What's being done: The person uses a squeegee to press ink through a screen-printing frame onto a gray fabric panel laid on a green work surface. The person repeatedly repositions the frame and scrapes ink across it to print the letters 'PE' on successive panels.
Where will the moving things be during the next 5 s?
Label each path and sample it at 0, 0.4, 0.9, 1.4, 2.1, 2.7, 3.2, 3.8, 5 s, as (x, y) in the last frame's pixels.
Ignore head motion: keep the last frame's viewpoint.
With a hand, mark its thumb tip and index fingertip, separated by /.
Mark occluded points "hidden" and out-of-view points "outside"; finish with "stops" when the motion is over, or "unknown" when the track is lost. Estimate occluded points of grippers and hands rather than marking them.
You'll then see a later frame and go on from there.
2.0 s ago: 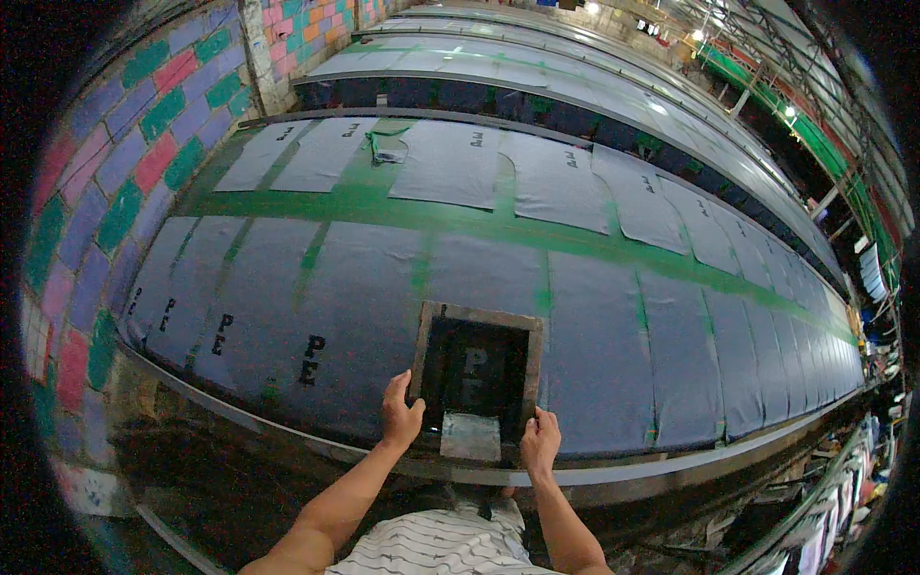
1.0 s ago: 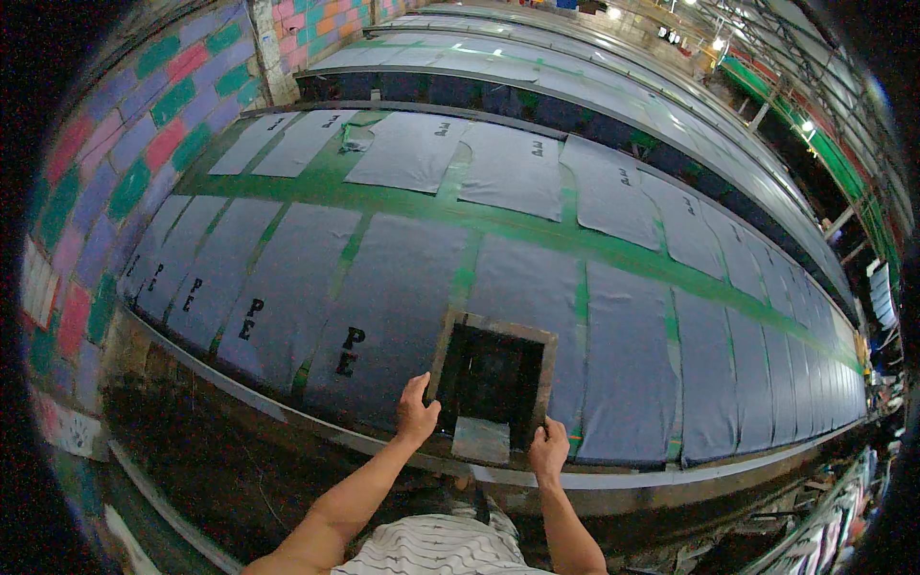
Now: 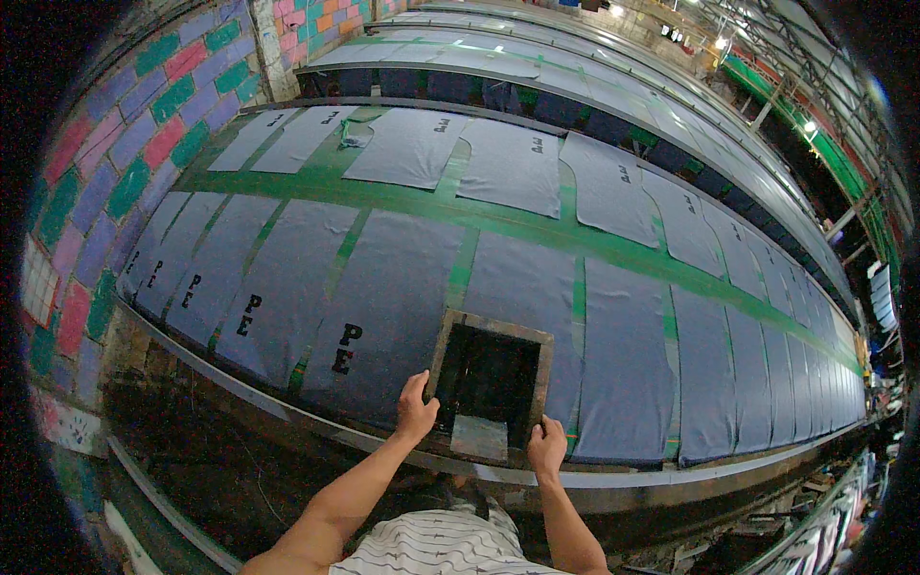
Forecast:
flat gray squeegee: (479, 437) (479, 437) (479, 437) (479, 437) (482, 425) (489, 386) (498, 354) (492, 372) (603, 451)
right hand: (538, 426)/(543, 416) (536, 427)/(541, 416) (512, 429)/(529, 413) (521, 424)/(533, 412) (490, 452)/(488, 424) (501, 409)/(495, 387) (508, 378)/(504, 355) (503, 394)/(499, 374) (529, 422)/(541, 418)

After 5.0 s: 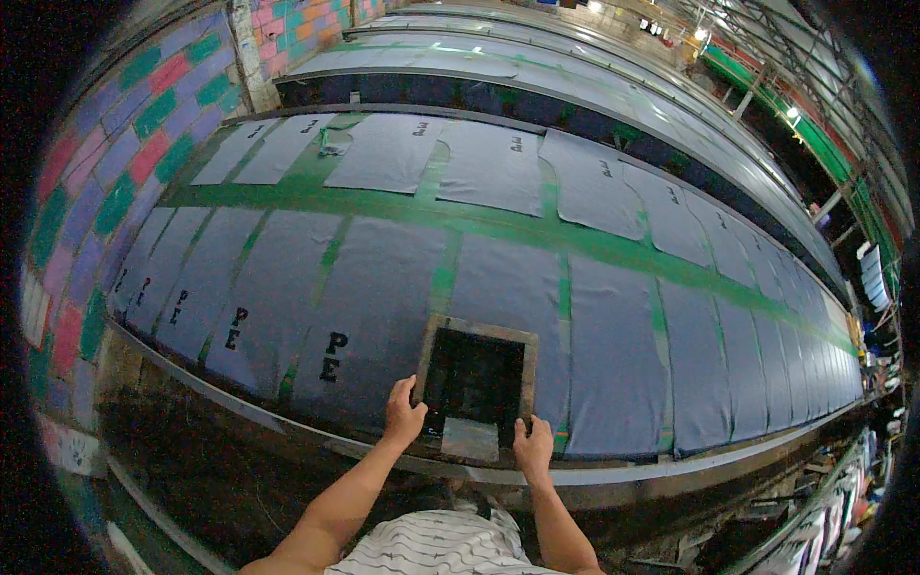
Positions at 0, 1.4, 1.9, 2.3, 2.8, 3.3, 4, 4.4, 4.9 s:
wooden screen-printing frame: (474, 388) (589, 401) stops
flat gray squeegee: (470, 438) (470, 438) (470, 438) (470, 438) (470, 438) (470, 438) (588, 439) (588, 411) (596, 371)
left hand: (421, 404)/(413, 377) (542, 421)/(533, 395) (547, 419)/(538, 394) stops
right hand: (519, 420)/(532, 415) (625, 428)/(630, 419) (631, 427)/(634, 419) (634, 426)/(634, 419) (635, 426)/(634, 420) (627, 436)/(633, 420) (613, 459)/(612, 436) (607, 434)/(607, 410) (613, 391)/(611, 371)

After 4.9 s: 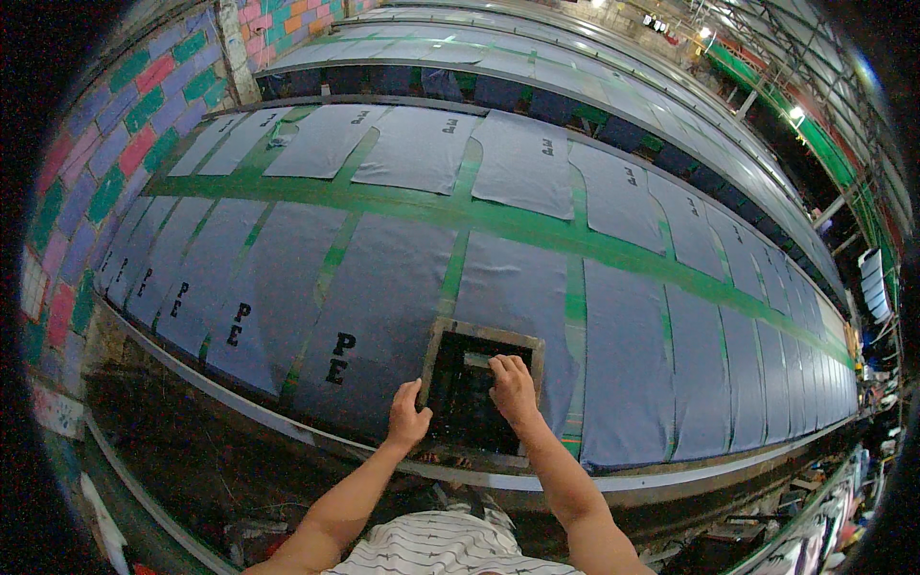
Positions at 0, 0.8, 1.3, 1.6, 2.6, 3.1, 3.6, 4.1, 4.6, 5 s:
wooden screen-printing frame: (480, 392) (480, 393) (478, 393) (479, 393) (481, 394) (484, 388) (554, 398) (605, 403) (611, 410) (609, 410)
flat gray squeegee: (487, 362) (487, 361) (470, 437) (469, 442) (527, 440) stops
left hand: (425, 409)/(417, 381) (424, 408)/(417, 381) (423, 409)/(416, 381) (423, 408)/(416, 380) (422, 411)/(414, 381) (425, 405)/(417, 376) (500, 414)/(491, 386) (559, 425)/(550, 400) stops
right hand: (497, 386)/(492, 362) (495, 383)/(492, 363) (479, 461)/(472, 436) (475, 468)/(473, 446) (536, 430)/(538, 421) (541, 425)/(547, 414) (604, 428)/(608, 418) (648, 424)/(649, 416) (649, 434)/(650, 426) (645, 437)/(648, 426)

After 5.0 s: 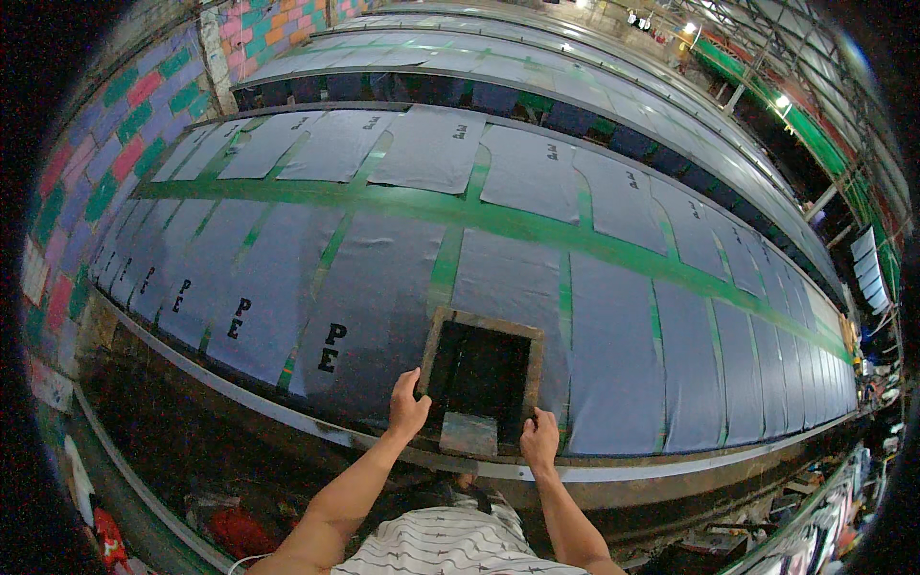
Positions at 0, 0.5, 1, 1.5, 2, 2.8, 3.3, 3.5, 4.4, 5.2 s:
flat gray squeegee: (469, 433) (469, 433) (469, 433) (469, 432) (469, 418) (481, 358) (488, 338) (486, 342) (467, 433) (470, 433)
right hand: (529, 420)/(534, 409) (527, 419)/(532, 407) (527, 419)/(533, 408) (485, 443)/(495, 419) (481, 442)/(477, 416) (495, 379)/(487, 356) (498, 352)/(493, 336) (498, 355)/(493, 339) (477, 451)/(483, 427) (523, 417)/(530, 411)

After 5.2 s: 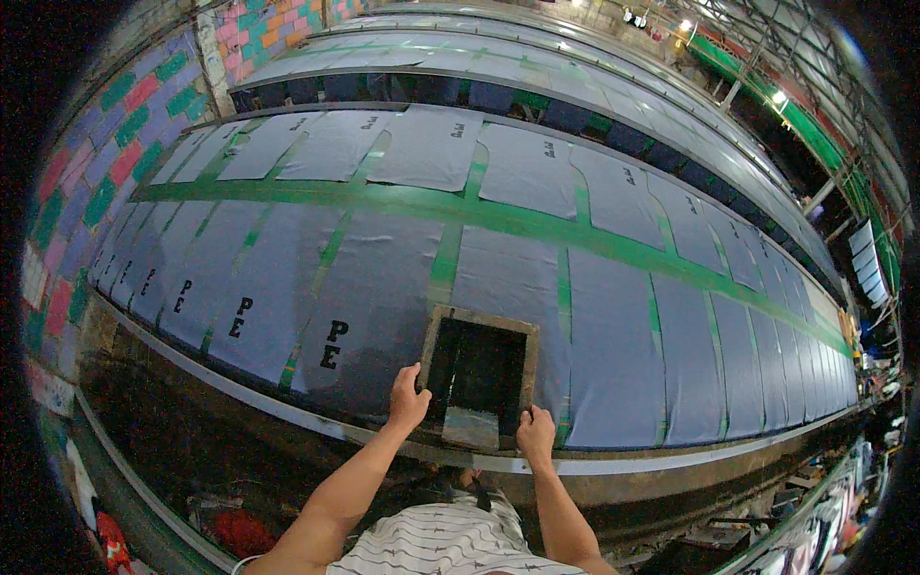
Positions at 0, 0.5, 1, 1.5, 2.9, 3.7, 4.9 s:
wooden screen-printing frame: (477, 379) (478, 378) (482, 377) (484, 374) (594, 394) stops
flat gray squeegee: (470, 427) (470, 427) (470, 427) (470, 427) (470, 427) (470, 427) (591, 423)
left hand: (423, 393)/(416, 365) (423, 389)/(417, 362) (423, 395)/(415, 366) (427, 389)/(418, 362) (548, 412)/(539, 387) stops
right hand: (525, 413)/(532, 407) (526, 414)/(531, 405) (530, 419)/(535, 408) (535, 414)/(541, 404) (632, 424)/(633, 415) (630, 421)/(632, 412) (607, 438)/(603, 420)

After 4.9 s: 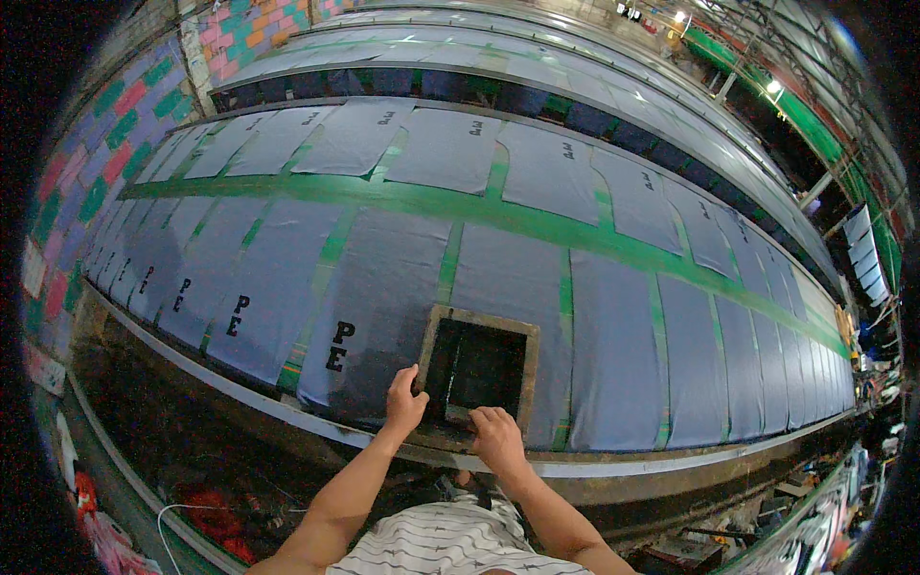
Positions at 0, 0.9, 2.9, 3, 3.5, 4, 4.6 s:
flat gray squeegee: (469, 415) (479, 367) (471, 433) stops
right hand: (480, 435)/(473, 413) (490, 389)/(482, 364) (522, 414)/(532, 407) (524, 413)/(531, 408) (529, 411)/(532, 404) stops

